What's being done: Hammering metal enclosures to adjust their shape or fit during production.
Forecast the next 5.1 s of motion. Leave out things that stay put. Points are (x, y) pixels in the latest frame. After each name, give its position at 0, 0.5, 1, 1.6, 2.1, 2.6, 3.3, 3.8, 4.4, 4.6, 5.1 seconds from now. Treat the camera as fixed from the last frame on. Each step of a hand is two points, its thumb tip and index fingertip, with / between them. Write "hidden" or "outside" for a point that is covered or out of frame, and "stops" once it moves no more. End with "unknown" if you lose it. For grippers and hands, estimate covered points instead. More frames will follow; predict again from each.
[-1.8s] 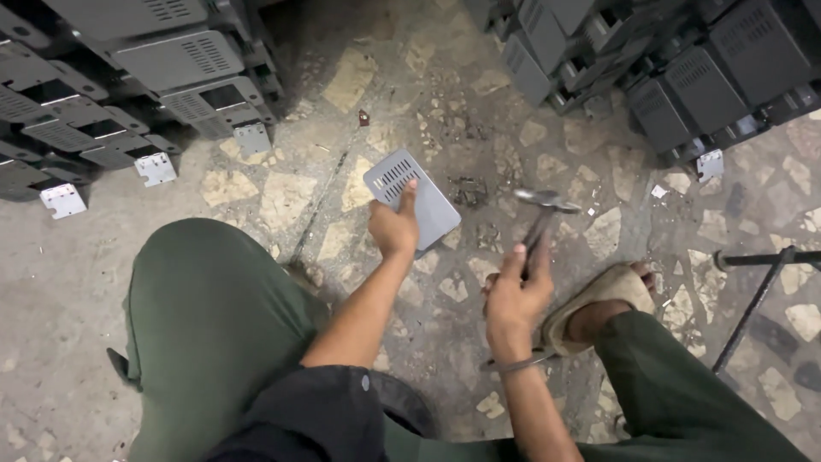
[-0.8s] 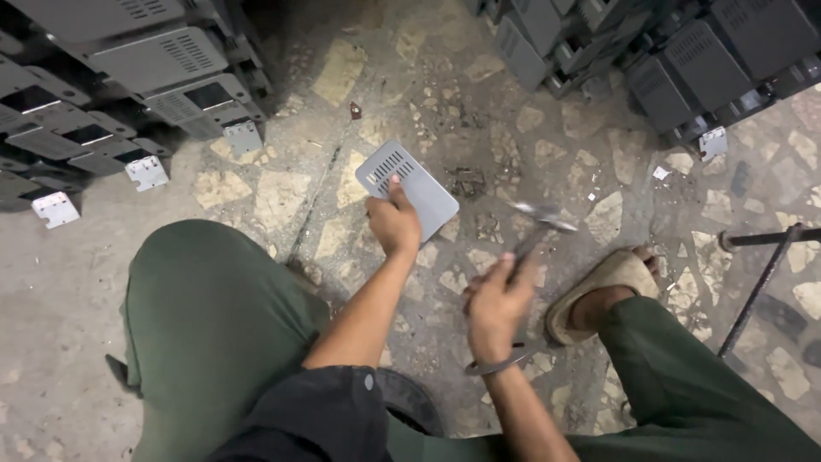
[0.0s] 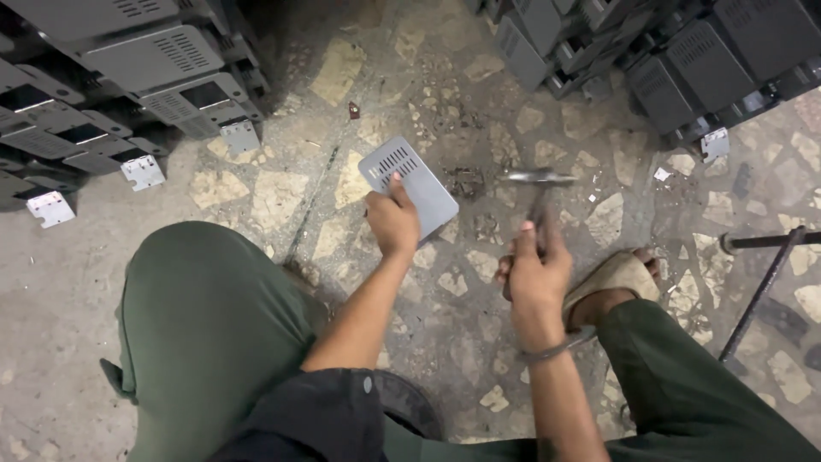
hammer: (536, 205) (519, 223) (537, 184) (549, 172) (504, 195) (502, 190) (502, 163) (571, 162) (510, 179) (527, 199) (504, 220)
grey vented metal enclosure: (409, 189) (419, 187) (458, 222) (447, 215) (442, 213) (440, 209) (444, 208) (444, 209) (442, 208) (459, 208) (442, 205)
left hand: (402, 175)/(393, 200) (408, 173)/(395, 193) (453, 205)/(433, 215) (441, 193)/(422, 206) (435, 194)/(418, 208) (431, 190)/(415, 206) (435, 188)/(418, 203) (437, 189)/(421, 205) (435, 190)/(419, 204) (406, 176)/(409, 196) (446, 243)/(454, 243)
right hand: (532, 226)/(547, 210) (502, 247)/(517, 230) (530, 207)/(548, 185) (546, 193)/(540, 191) (500, 210)/(507, 201) (497, 208)/(506, 194) (490, 205)/(506, 164) (563, 182)/(581, 162) (510, 197)/(519, 181) (520, 212)/(531, 202) (510, 235)/(512, 226)

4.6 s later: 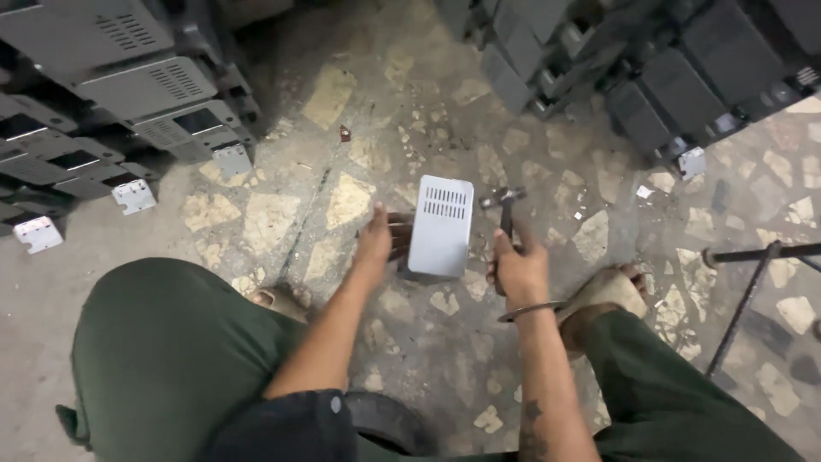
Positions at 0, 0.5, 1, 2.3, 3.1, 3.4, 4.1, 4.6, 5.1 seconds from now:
hammer: (505, 218) (484, 239) (466, 266) (471, 278) (517, 256) (505, 253) (497, 258) (505, 283) (489, 277)
grey vented metal enclosure: (440, 228) (424, 226) (404, 250) (399, 234) stops
left hand: (386, 198)/(392, 218) (429, 263)/(437, 262) (378, 200)/(384, 210) (365, 207)/(373, 230) stops
right hand: (499, 231)/(510, 221) (489, 253)/(492, 245) (464, 266)/(466, 256) (462, 310)/(478, 283) (503, 282)/(520, 263) (498, 280)/(514, 258) (487, 282)/(499, 264) (476, 307)/(514, 288) (462, 302)/(492, 276)

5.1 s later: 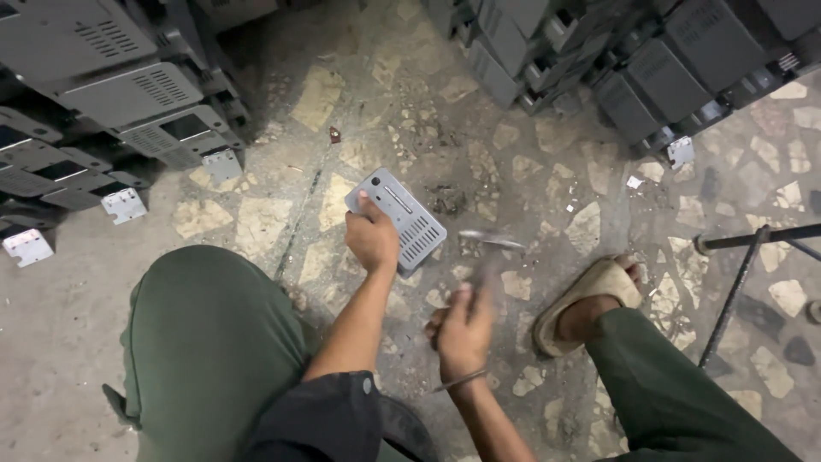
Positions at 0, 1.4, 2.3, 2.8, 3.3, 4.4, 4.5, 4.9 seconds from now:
hammer: (488, 264) (510, 211) (519, 183) (483, 189) (494, 168) (526, 197) (484, 207) (484, 206)
grey vented metal enclosure: (396, 219) (422, 246) stops
left hand: (362, 196)/(370, 218) (420, 204)/(406, 221) stops
right hand: (462, 289)/(491, 263) (508, 232)/(516, 212) (510, 218)/(523, 194) (477, 237)/(487, 196) (483, 222)/(500, 178) (519, 220)/(530, 207) (489, 231)/(492, 216) (489, 229)/(490, 213)

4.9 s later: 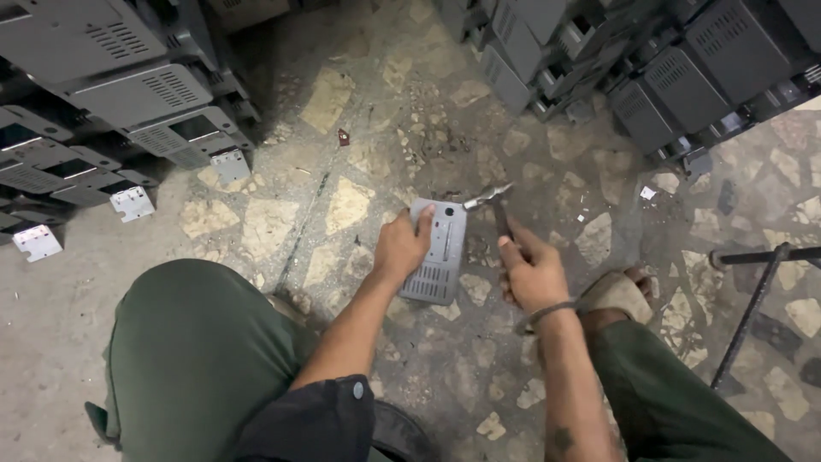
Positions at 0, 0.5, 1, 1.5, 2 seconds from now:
hammer: (500, 217) (501, 210) (527, 209) (536, 248) (624, 205)
grey vented metal enclosure: (434, 252) (434, 254) (434, 254) (435, 251) (481, 183)
left hand: (429, 211)/(416, 227) (433, 214)/(417, 230) (431, 215)/(415, 231) (439, 210)/(423, 228) (405, 126)/(419, 159)
right hand: (506, 240)/(506, 224) (510, 235)/(511, 219) (524, 238)/(522, 235) (538, 276)/(545, 261) (640, 248)/(641, 228)

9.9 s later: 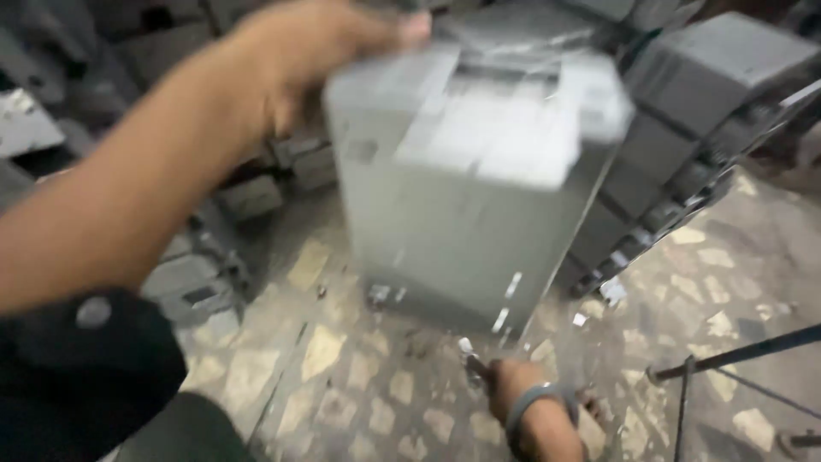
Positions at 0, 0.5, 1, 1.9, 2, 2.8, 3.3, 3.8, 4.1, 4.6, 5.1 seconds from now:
hammer: (477, 364) (473, 393) (455, 383) (405, 418) (407, 417) (432, 346) (422, 355) (419, 351) (436, 336) (408, 352) (421, 341)
grey vented metal enclosure: (468, 186) (372, 383) (377, 386) (372, 400) stops
left hand: (406, 48)/(403, 69) (358, 377)/(352, 370) (367, 410)/(351, 389) (360, 379)/(361, 391) (369, 381)/(363, 393) (365, 385)/(367, 400) stops
right hand: (490, 388)/(489, 385) (485, 417)/(492, 401) (445, 393)/(455, 404) (415, 425)/(419, 425) (416, 427)/(420, 428) (431, 369)/(444, 353) (434, 369)/(442, 355) (427, 370)/(433, 361) (430, 364)/(443, 348) (410, 368)/(422, 346) (425, 359)/(432, 348)

